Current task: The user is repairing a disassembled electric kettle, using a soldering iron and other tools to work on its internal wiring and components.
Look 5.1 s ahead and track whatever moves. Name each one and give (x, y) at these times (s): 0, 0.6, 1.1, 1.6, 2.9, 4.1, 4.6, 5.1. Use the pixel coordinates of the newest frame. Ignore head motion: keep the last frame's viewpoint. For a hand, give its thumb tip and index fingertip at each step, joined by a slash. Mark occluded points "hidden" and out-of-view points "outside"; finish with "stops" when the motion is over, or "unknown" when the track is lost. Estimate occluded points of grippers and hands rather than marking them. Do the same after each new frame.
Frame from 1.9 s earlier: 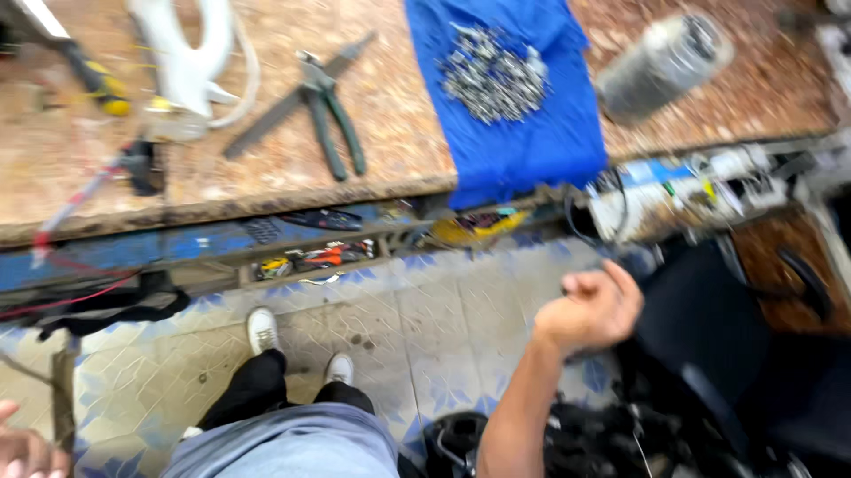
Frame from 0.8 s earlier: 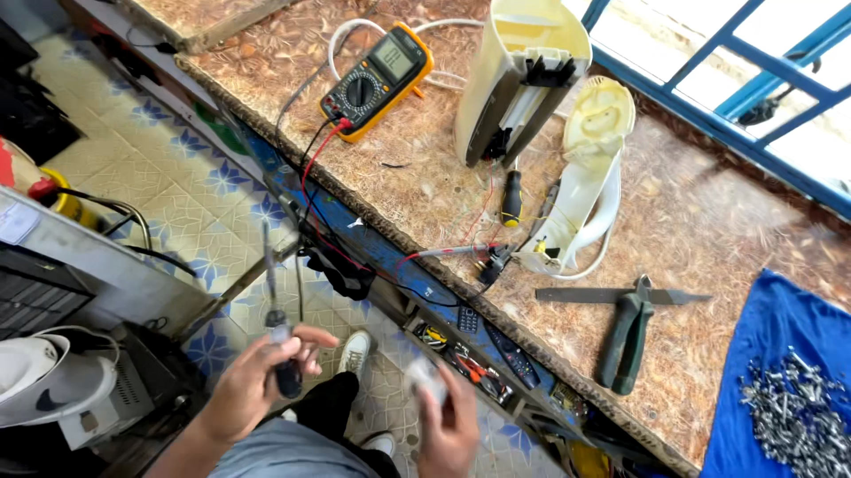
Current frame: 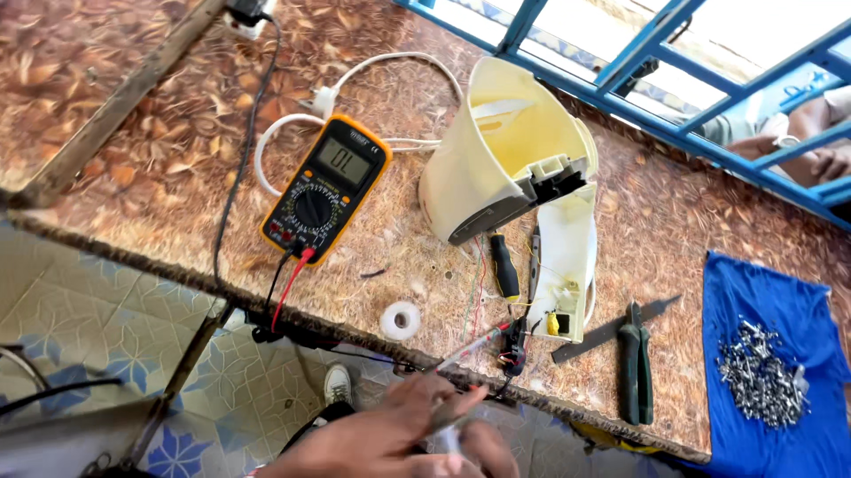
soldering iron: (449, 436) (575, 392) (581, 353) (604, 351) (593, 386) (635, 403) (776, 411) (751, 385)
white solder spool: (400, 320) (436, 364) (500, 388) (517, 373) (517, 367) (510, 408) (531, 257) (579, 267)
left hand: (438, 452)/(480, 381) (445, 386)/(442, 345) (508, 419)/(485, 381) (515, 388)/(515, 356) (515, 388)/(505, 354) (554, 429)/(547, 421) (560, 262)/(546, 263) (605, 274)/(597, 279)
right hand: (458, 455)/(475, 412) (523, 440)/(533, 417) (521, 426)/(561, 398) (531, 393)/(565, 389) (537, 421)/(556, 436) (573, 428)/(600, 445) (771, 455)/(754, 448) (759, 439)/(754, 401)

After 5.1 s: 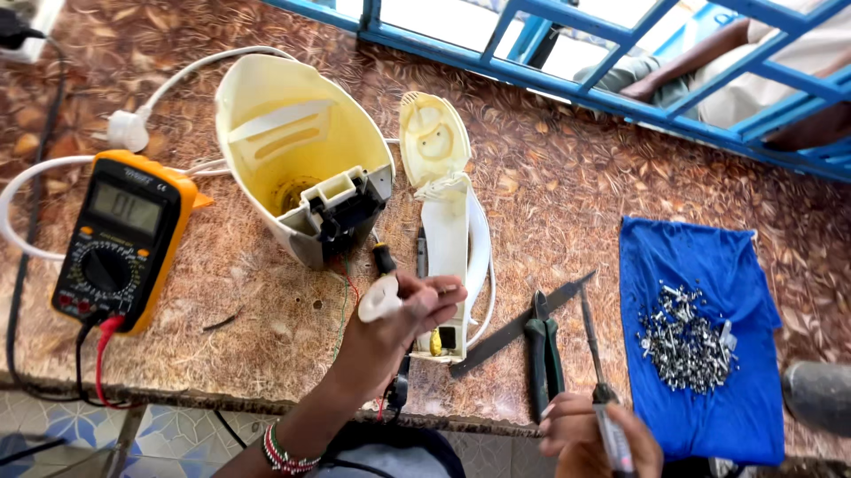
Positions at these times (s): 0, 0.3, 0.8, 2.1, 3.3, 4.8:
soldering iron: (605, 398) (597, 414) (558, 397) (557, 384) (555, 387) (555, 371)
white solder spool: (380, 299) (384, 302) (381, 302) (381, 299) (380, 300) (269, 418)
left hand: (431, 294)/(428, 298) (436, 313)/(433, 315) (438, 309)/(430, 308) (434, 301)/(428, 303) (434, 303)/(430, 307) (306, 413)/(297, 406)
right hand: (612, 465)/(607, 418) (629, 472)/(613, 410) (594, 440)/(582, 408) (595, 424)/(582, 395) (593, 423)/(578, 394) (595, 406)/(581, 382)

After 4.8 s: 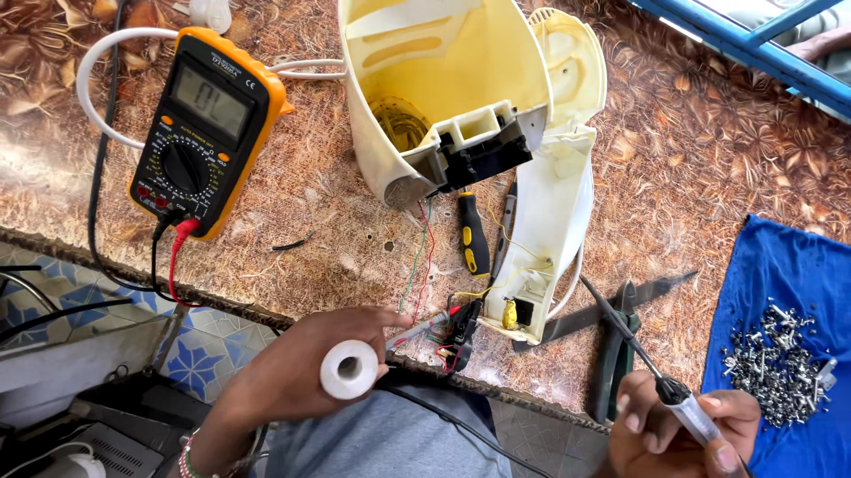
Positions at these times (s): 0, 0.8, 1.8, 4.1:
soldering iron: (674, 394) (682, 413) (664, 422) hidden
white solder spool: (348, 369) (357, 306) (307, 259) (307, 259)
left hand: (385, 372)/(376, 362) (412, 318)/(405, 315) (357, 311)/(304, 224) (150, 245)/(198, 253)
right hand: (725, 451)/(710, 417) (724, 465)/(715, 437) (677, 442)/(625, 474) (621, 397)/(606, 377)

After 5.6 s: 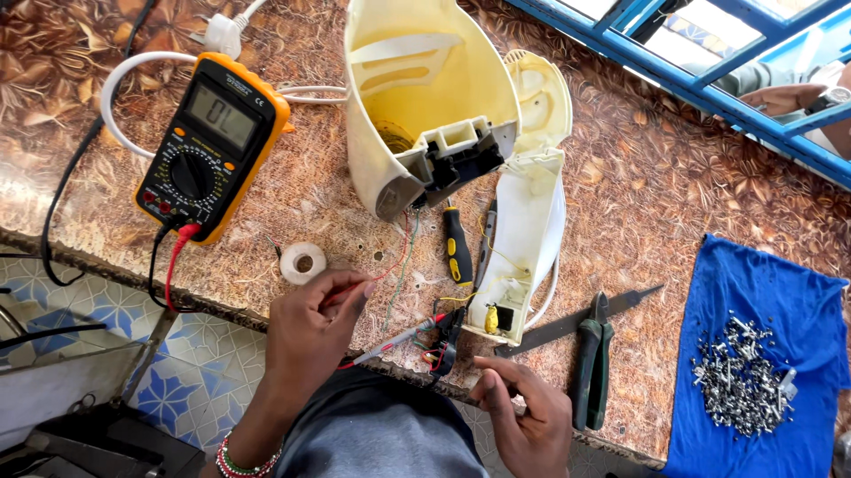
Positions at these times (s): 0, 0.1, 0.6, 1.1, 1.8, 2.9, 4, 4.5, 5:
green-handled cutting pliers: (592, 358) (592, 358) (592, 358) (623, 370) (513, 328) (500, 323) (552, 317) (567, 338) (566, 334)
thin red wire: (399, 258) (395, 258) (414, 244) (415, 229) (417, 233) (401, 229) (424, 230) (427, 244) (431, 258)
left hand: (368, 287)/(365, 283) (361, 288)/(363, 280) (394, 279)/(397, 260) (453, 268)/(471, 288) (466, 274)/(457, 301) (453, 265)/(445, 297) (449, 242)/(425, 267) (389, 286)/(385, 217) outside
right hand: (489, 378)/(478, 364) (491, 374)/(479, 362) (566, 363)/(552, 361) (632, 373)/(605, 359) (500, 342)/(516, 334) (484, 335)/(505, 333) (512, 336)/(511, 335) (550, 354)/(574, 347) (627, 371)/(608, 362)

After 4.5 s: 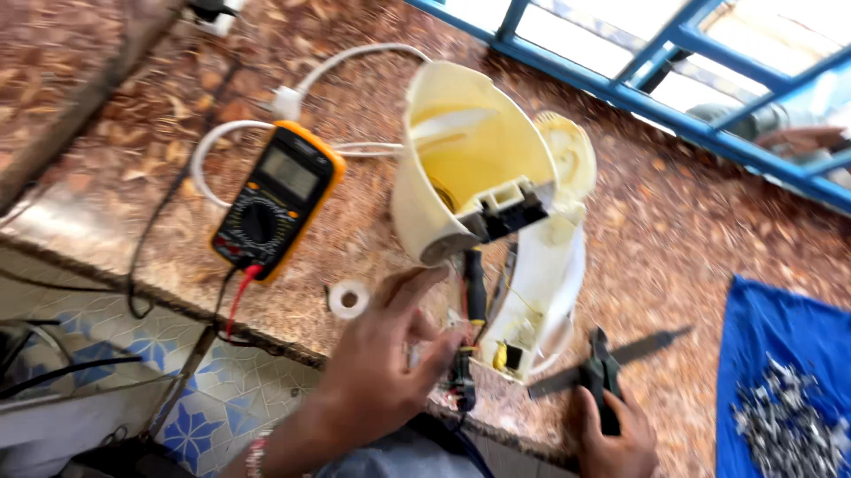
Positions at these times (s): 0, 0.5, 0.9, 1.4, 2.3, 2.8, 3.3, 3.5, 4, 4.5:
soldering iron: hidden hidden outside (529, 403) (632, 443) (603, 421) (590, 419) stops
white solder spool: (348, 299) (348, 299) (348, 299) (348, 299) (429, 359) (445, 369) stops
left hand: (445, 325)/(438, 264) outside outside unknown
right hand: (584, 396)/(607, 389) (665, 412)/(645, 404) (590, 382)/(564, 372) (535, 463)/(535, 456) outside/(657, 459) (649, 456)/(626, 426) (637, 446)/(610, 419) stops

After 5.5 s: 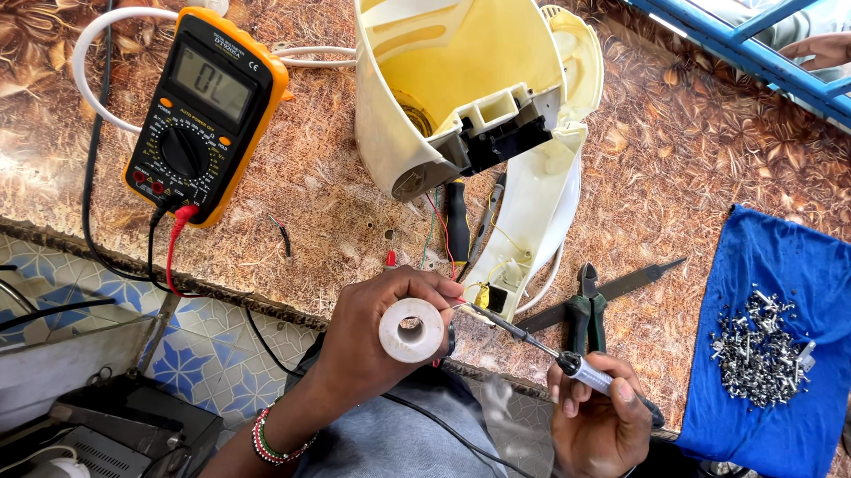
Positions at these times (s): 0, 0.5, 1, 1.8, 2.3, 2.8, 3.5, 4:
soldering iron: (572, 364) (606, 355) (611, 346) (664, 404) (666, 356) (646, 334) (575, 273) (564, 276)
white solder spool: (411, 331) (389, 325) (321, 219) stops
left hand: (456, 323)/(443, 315) (432, 316)/(422, 306) (367, 253)/(311, 191) (505, 221)/(501, 238) (504, 229)/(503, 233) (505, 248)/(507, 257) (501, 302)/(490, 290) (429, 279)/(411, 308)
right hand: (622, 390)/(593, 363) (645, 395)/(625, 365) (646, 399)/(640, 361) (694, 468)/(694, 429) (666, 427)/(669, 389) (567, 359)/(593, 357) (511, 303)/(535, 301) (496, 314)/(525, 317)

